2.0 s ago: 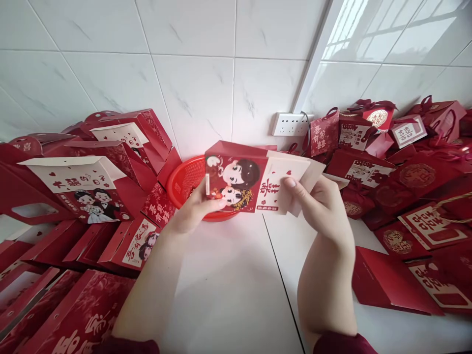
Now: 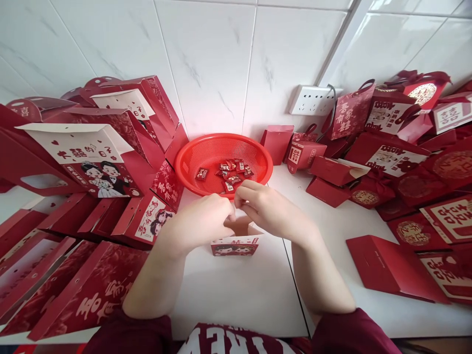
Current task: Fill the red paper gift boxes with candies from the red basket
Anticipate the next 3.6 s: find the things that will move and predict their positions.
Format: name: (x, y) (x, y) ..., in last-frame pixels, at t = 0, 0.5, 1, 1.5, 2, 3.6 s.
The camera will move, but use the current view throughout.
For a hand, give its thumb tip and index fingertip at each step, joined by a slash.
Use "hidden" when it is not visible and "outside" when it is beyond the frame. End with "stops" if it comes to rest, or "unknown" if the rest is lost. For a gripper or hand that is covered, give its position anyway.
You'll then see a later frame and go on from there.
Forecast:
red and white gift box with cartoon couple: (236, 238) (235, 238) (234, 231) (234, 229) (238, 219) (236, 215)
left hand: (240, 227)/(224, 233) (235, 220)/(223, 224) (234, 203)/(236, 200) (228, 202)/(233, 211) (218, 211)/(244, 201) (214, 170)/(210, 169)
right hand: (245, 202)/(241, 209) (240, 217)/(240, 226) (243, 205)/(241, 208) (241, 207)/(245, 214) (257, 205)/(244, 215) (255, 203)/(252, 211)

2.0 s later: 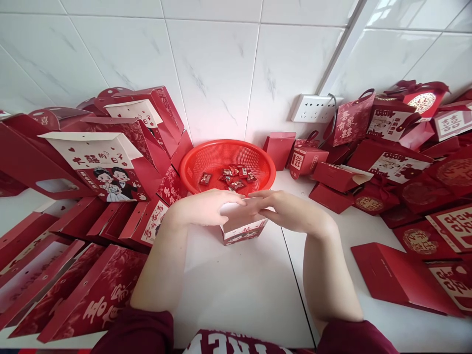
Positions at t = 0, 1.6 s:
left hand: (223, 216)/(248, 206) (218, 175)/(215, 174)

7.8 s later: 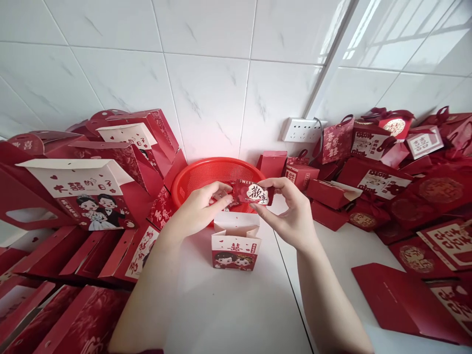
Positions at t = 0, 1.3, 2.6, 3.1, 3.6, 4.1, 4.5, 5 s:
red and white gift box with cartoon couple: (235, 245) (238, 263) (256, 269) (234, 258) stops
red candy with round white label: (251, 194) (247, 243) hidden hidden hidden hidden hidden hidden
red candy with rectangular white label: hidden hidden hidden (238, 190) (238, 201) (239, 205) (240, 206) (242, 209)
left hand: (232, 197)/(232, 200) (233, 275)/(245, 251) (244, 286)/(264, 276) (232, 212)/(231, 208) (232, 197)/(207, 216) (229, 198)/(212, 219) (232, 199)/(204, 217) (239, 220)/(243, 200)
right hand: (257, 202)/(261, 187) (258, 246)/(241, 238) (239, 217)/(231, 211) (241, 195)/(239, 188) (243, 212)/(242, 193) (243, 215)/(242, 199) (245, 216)/(243, 201) (248, 220)/(246, 202)

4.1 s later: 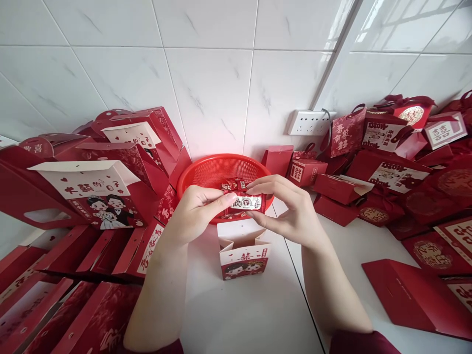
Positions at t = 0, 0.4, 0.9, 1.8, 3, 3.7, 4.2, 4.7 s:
red candy with rectangular white label: (246, 203) (247, 204) (250, 207) (250, 216) (244, 230) hidden hidden hidden
left hand: (236, 195)/(219, 217) (239, 197)/(211, 215) (246, 218)/(250, 197) (246, 222)/(249, 209) (228, 233)/(226, 237) (270, 246)/(262, 266) (274, 257)/(266, 275) (272, 255)/(264, 267)
right hand: (251, 213)/(250, 197) (252, 213)/(250, 199) (255, 217)/(254, 200) (257, 225)/(258, 210) (257, 228)/(233, 225) (274, 243)/(272, 240) (278, 246)/(273, 249) (274, 242)/(273, 247)

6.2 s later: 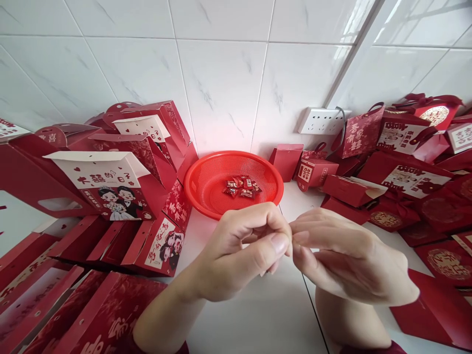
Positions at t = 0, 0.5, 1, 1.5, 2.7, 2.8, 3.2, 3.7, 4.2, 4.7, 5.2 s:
left hand: (292, 243)/(283, 259) (294, 240)/(285, 260) (296, 246)/(286, 262) (296, 243)/(287, 262) (294, 248)/(281, 261) (294, 248)/(284, 261) (293, 248)/(281, 264) (271, 215)/(274, 224) (266, 206)/(270, 209) (262, 201)/(264, 207) (258, 198)/(262, 204)
right hand: (295, 241)/(299, 243) (290, 236)/(291, 246) (300, 240)/(298, 249) (295, 242)/(299, 247) (299, 245)/(303, 251) (300, 244)/(298, 253) (298, 257)/(291, 270) (283, 218)/(281, 212) (279, 207)/(279, 203) (273, 204)/(275, 201) (270, 202)/(270, 199)

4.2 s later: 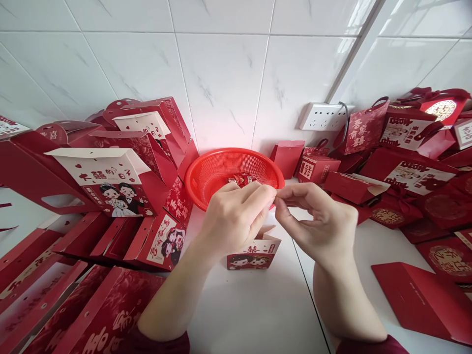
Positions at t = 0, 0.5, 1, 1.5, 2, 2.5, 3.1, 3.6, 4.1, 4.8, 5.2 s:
left hand: (266, 202)/(270, 205) (262, 197)/(264, 203) (258, 195)/(262, 200) (257, 194)/(260, 200) (258, 194)/(260, 202) (261, 196)/(262, 205) (256, 189)/(260, 191) (256, 192)/(263, 194) (256, 194)/(258, 199) (257, 193)/(261, 197) (255, 193)/(263, 195)
right hand: (279, 203)/(279, 199) (273, 200)/(275, 197) (270, 198)/(270, 196) (267, 199)/(270, 197) (267, 198)/(270, 197) (267, 195)/(272, 193) (273, 191)/(265, 190) (273, 190)/(268, 193) (268, 199)/(267, 196) (267, 198)/(270, 198) (271, 192)/(274, 191)

